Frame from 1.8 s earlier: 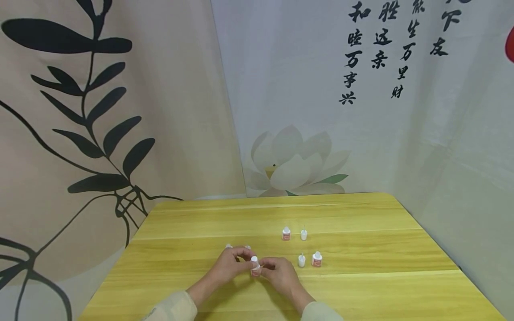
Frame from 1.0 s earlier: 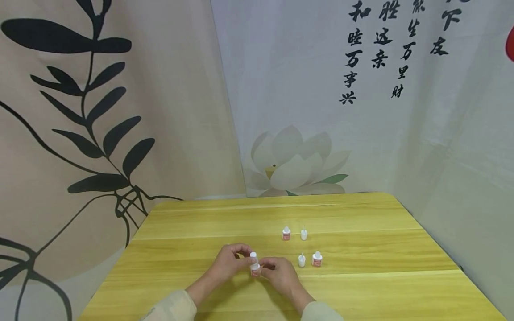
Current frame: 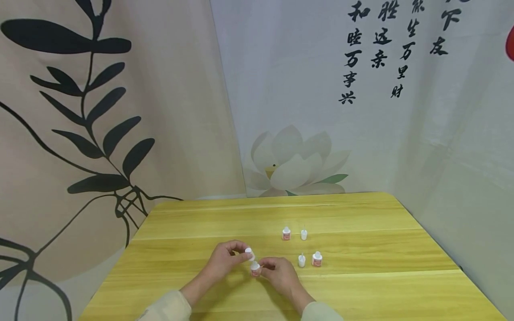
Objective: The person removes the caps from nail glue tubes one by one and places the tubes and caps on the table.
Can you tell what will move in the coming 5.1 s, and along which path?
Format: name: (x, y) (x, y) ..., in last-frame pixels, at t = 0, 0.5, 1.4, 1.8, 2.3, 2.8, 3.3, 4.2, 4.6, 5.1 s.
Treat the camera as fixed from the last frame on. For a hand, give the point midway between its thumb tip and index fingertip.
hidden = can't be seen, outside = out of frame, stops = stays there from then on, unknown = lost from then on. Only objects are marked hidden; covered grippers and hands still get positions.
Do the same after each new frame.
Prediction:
white nail glue cap with brush: (250, 253) (246, 255) (243, 257) (242, 259) (241, 259) (240, 261) (238, 261) (240, 253) stops
left hand: (246, 253) (243, 254) (238, 256) (236, 258) (236, 259) (236, 262) (233, 261) (237, 253) stops

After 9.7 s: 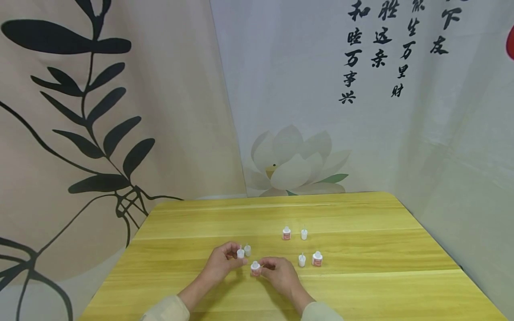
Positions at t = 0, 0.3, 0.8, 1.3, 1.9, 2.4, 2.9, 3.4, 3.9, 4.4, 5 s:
white nail glue cap with brush: (240, 254) (240, 254) (240, 255) (240, 255) (238, 259) (239, 263) (240, 265) (241, 267) stops
left hand: (240, 255) (240, 257) (240, 257) (239, 256) (237, 260) (238, 265) (239, 267) (239, 270) stops

